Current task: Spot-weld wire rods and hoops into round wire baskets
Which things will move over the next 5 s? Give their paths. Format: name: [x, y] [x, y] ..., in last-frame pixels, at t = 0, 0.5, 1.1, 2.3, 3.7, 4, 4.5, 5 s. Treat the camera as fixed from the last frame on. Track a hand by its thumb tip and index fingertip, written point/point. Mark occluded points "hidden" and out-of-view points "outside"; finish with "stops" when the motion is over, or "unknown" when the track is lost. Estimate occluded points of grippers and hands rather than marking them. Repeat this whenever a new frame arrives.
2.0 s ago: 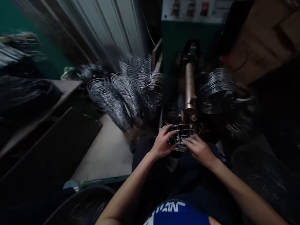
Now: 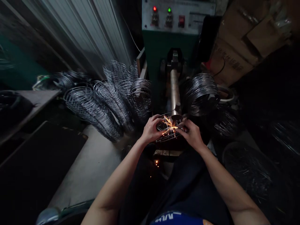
round wire basket: [169, 128] [165, 127] [168, 142] [172, 135] [168, 139] [167, 143] [170, 142] [172, 142]
bunch of short wire rods: hidden [198, 144] [182, 150] hidden [195, 148] [188, 149] [193, 146] hidden
left hand: [165, 129]/[164, 120] [157, 137]/[149, 122] [162, 149]/[159, 138] [169, 140]/[166, 129] [162, 147]/[153, 131] [166, 150]/[163, 138] [169, 148]/[166, 137] [171, 148]/[169, 136]
right hand: [176, 128]/[179, 127] [193, 146]/[195, 145] [181, 149]/[178, 147] [178, 138]/[172, 136] [192, 145]/[195, 145] [186, 145]/[189, 145] [195, 144]/[190, 142] [177, 148]/[172, 142]

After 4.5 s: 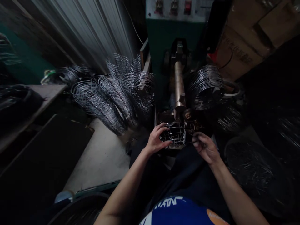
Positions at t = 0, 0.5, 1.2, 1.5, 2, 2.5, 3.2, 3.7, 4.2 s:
round wire basket: [173, 135] [175, 135] [174, 129] [174, 129] [174, 122] [172, 121] [175, 134] [174, 129] [173, 128]
bunch of short wire rods: [195, 139] hidden hidden hidden hidden [207, 137] hidden hidden hidden
left hand: [172, 141]/[169, 130] [174, 141]/[172, 129] [174, 133]/[171, 123] [174, 132]/[171, 122] [173, 124]/[170, 115] [169, 132]/[160, 118] [170, 140]/[168, 124] [169, 135]/[166, 119] [169, 131]/[166, 115]
right hand: [198, 137]/[193, 135] [180, 140]/[175, 135] [181, 132]/[175, 128] [180, 129]/[178, 127] [181, 124]/[184, 123] [202, 134]/[207, 132] [180, 139]/[177, 138] [181, 136]/[175, 132] [180, 130]/[176, 126]

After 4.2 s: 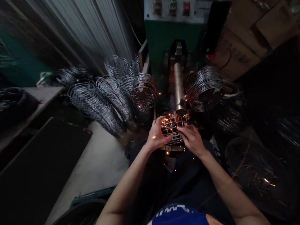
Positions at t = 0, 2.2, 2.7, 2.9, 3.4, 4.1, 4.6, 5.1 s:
round wire basket: [174, 131] [171, 133] [172, 138] [173, 137] [176, 132] [173, 126] [175, 121] [174, 124]
bunch of short wire rods: hidden hidden [182, 141] hidden hidden hidden [197, 130] [204, 137]
left hand: [170, 134]/[166, 117] [162, 141]/[151, 118] [169, 145]/[161, 123] [171, 144]/[161, 122] [173, 138]/[164, 117] [174, 130]/[163, 110] [171, 129]/[159, 108] [168, 134]/[155, 116]

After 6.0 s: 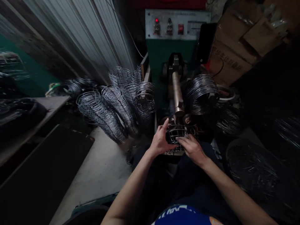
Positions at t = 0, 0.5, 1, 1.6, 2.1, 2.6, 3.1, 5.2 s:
round wire basket: [176, 138] [177, 136] [175, 134] [174, 125] [173, 126] [173, 124] [173, 124] [133, 154]
left hand: [177, 145]/[167, 118] [178, 143]/[167, 118] [179, 138]/[166, 114] [177, 129]/[165, 106] [159, 128]/[155, 122] [165, 115]/[165, 120] [163, 111]/[161, 109] [137, 154]/[130, 151]
right hand: [183, 144]/[174, 138] [182, 141]/[175, 138] [180, 135]/[177, 132] [180, 125]/[183, 126] [235, 170]/[237, 171] [180, 111]/[181, 115] [181, 110]/[185, 114] unknown

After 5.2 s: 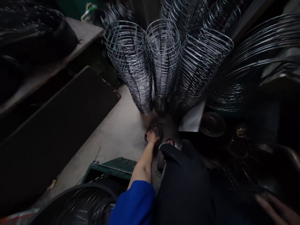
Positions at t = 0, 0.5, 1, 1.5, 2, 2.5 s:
left hand: [158, 138]/[152, 130] [159, 124]/[154, 116] outside outside outside outside

